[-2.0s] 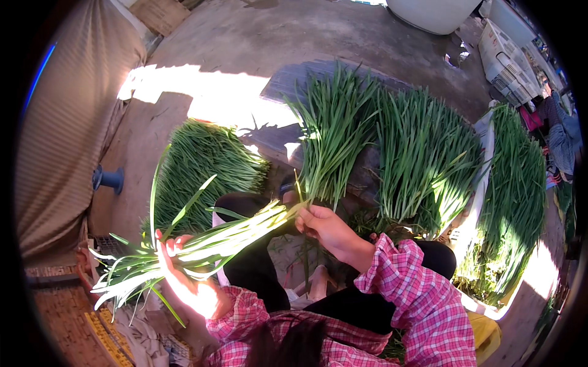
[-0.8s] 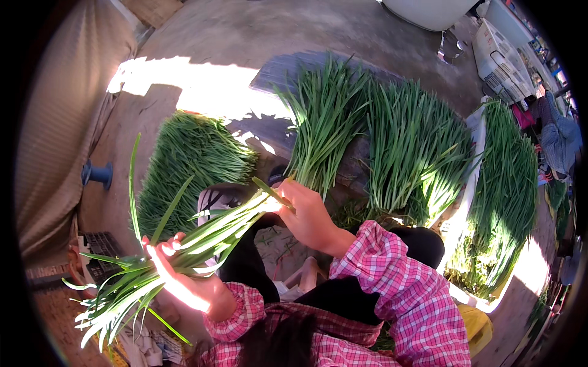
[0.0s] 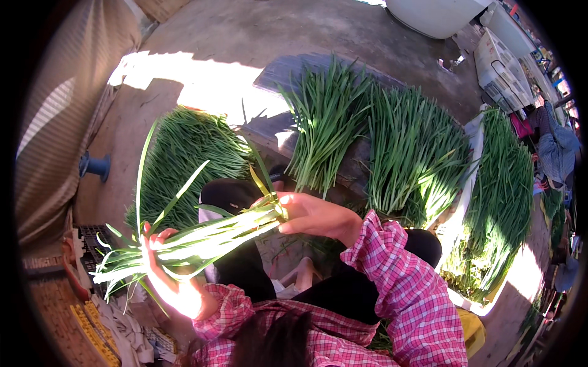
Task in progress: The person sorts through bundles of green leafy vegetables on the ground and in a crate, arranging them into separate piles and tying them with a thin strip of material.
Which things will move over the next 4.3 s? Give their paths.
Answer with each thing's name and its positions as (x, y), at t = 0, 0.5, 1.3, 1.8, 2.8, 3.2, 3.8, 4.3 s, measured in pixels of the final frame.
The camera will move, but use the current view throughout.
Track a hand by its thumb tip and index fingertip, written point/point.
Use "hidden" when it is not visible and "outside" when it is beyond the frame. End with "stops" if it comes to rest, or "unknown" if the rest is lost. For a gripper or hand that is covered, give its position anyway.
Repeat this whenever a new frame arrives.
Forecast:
bunch of green garlic chives: (191, 246) (192, 251) (187, 249) (163, 258) (149, 262) (178, 233) (201, 189) (203, 194)
left hand: (146, 241)/(147, 222) (151, 239)/(154, 221) (148, 247)/(147, 230) (123, 261)/(115, 237) (128, 257)/(131, 219) (190, 215)/(192, 189) (209, 207)/(232, 182) (267, 231)/(245, 182)
right hand: (277, 232)/(252, 207) (271, 215)/(269, 211) (257, 227)/(259, 213) (299, 185)/(292, 185) (313, 233)/(322, 229) (277, 272)/(258, 216) (260, 252)/(258, 231) (261, 250)/(266, 216)

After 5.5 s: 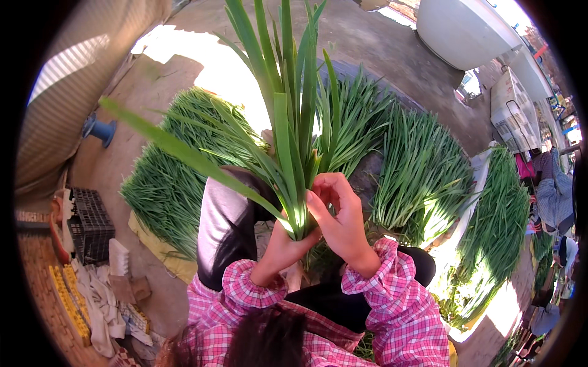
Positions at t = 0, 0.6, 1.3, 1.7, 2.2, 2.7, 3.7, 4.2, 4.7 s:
bunch of green garlic chives: (292, 165) (275, 178) (150, 215) (258, 175) (272, 171) (278, 168) (291, 170) (299, 172) (273, 176)
left hand: (320, 230)/(313, 205) (305, 219)/(311, 206) (153, 199)/(154, 196) (260, 223)/(284, 221) (270, 228)/(296, 221) (298, 223)/(294, 204) (308, 228)/(312, 223) (312, 232)/(315, 224) (294, 220)/(298, 213)
right hand: (307, 195)/(313, 186) (336, 183)/(334, 181) (353, 226)/(354, 219) (316, 192)/(314, 176) (318, 185)/(322, 172) (296, 203)/(298, 191) (313, 187)/(324, 167) (319, 175)/(322, 175) (334, 176)/(337, 176)

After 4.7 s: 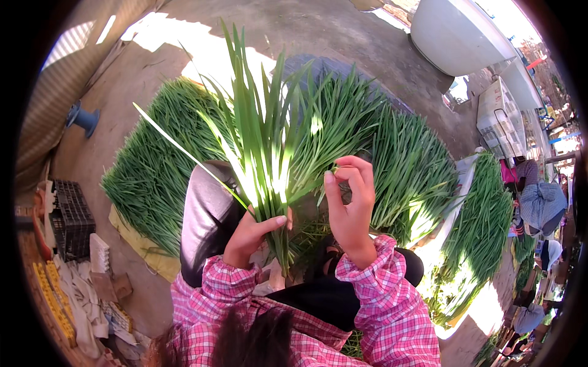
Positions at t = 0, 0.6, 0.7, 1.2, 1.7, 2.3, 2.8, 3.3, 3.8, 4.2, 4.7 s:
bunch of green garlic chives: (265, 172) (221, 181) (216, 181) (202, 184) (189, 187) (186, 193) (175, 199) (171, 190) (172, 184) (174, 195) (171, 203)
left hand: (285, 218)/(289, 211) (239, 191)/(241, 171) (234, 189)/(233, 166) (236, 189)/(237, 186) (225, 191)/(231, 185) (221, 193)/(221, 185) (240, 198)/(240, 187) (246, 199)/(239, 189) (257, 198)/(251, 190) (262, 200)/(256, 192) (250, 200)/(257, 199)
right hand: (331, 175)/(333, 175) (382, 200)/(382, 204) (390, 195)/(384, 201) (337, 177)/(357, 152) (285, 237)/(273, 226) (286, 228)/(282, 220) (268, 216)/(269, 215) (266, 215)/(270, 218) (274, 217)/(273, 214) (270, 220)/(274, 216) (272, 223)/(280, 220)

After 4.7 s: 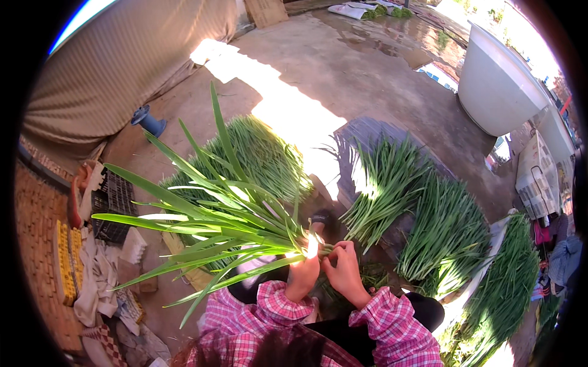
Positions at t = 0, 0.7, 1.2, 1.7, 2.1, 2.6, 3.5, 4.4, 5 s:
bunch of green garlic chives: (243, 225) (196, 228) (265, 202) (299, 227) (283, 231) (300, 243) (305, 244) (301, 244) (308, 249)
left hand: (314, 237)/(319, 238) (249, 218)/(257, 224) (252, 257)/(272, 235) (273, 284)/(299, 273) (255, 281)/(269, 270) (270, 289)/(272, 299) (277, 288)/(276, 298) (270, 287)/(274, 293) (266, 297)/(263, 302)
right hand: (325, 260)/(332, 260) (346, 276)/(352, 275) (343, 280)/(342, 270) (382, 235)/(369, 221) (416, 221)/(421, 207) (328, 264)/(331, 255) (323, 268)/(329, 262) (373, 242)/(373, 238) (388, 219)/(380, 222)

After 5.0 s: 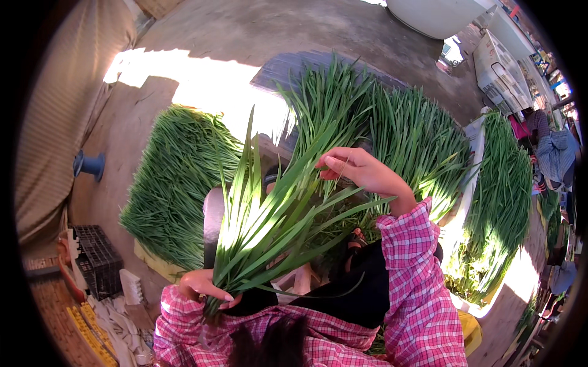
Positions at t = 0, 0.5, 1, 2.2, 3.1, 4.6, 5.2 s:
bunch of green garlic chives: (253, 229) (254, 232) (251, 230) (233, 224) (246, 229) (219, 226) (218, 225)
left hand: (229, 301)/(232, 305) (229, 302)/(231, 306) (229, 300)/(232, 303) (207, 288)/(223, 293) (226, 296)/(228, 303) (202, 283)/(214, 291) (204, 284)/(229, 272)
right hand: (327, 162)/(321, 168) (321, 191)/(314, 191) (325, 201)/(317, 201) (353, 223)/(345, 216) (306, 208)/(306, 200) (341, 208)/(336, 196) (329, 224)/(314, 223)

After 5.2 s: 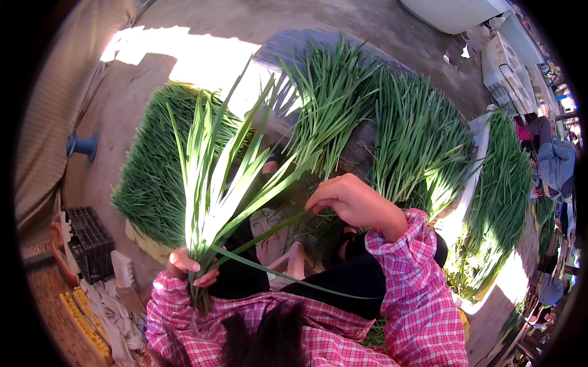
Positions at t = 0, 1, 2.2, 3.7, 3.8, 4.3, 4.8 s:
bunch of green garlic chives: (211, 204) (201, 197) (227, 200) (174, 213) (173, 218) (154, 122) (272, 60)
left hand: (194, 267)/(221, 255) (188, 261)/(207, 247) (210, 276)/(217, 279) (128, 236)/(117, 199) (130, 237)/(118, 206) (135, 183)/(123, 169) (282, 81)/(279, 80)
right hand: (330, 206)/(314, 204) (354, 248)/(344, 248) (314, 196)/(305, 197) (316, 227)/(305, 222) (322, 226)/(306, 222) (333, 219)/(320, 211) (313, 227)/(304, 216)

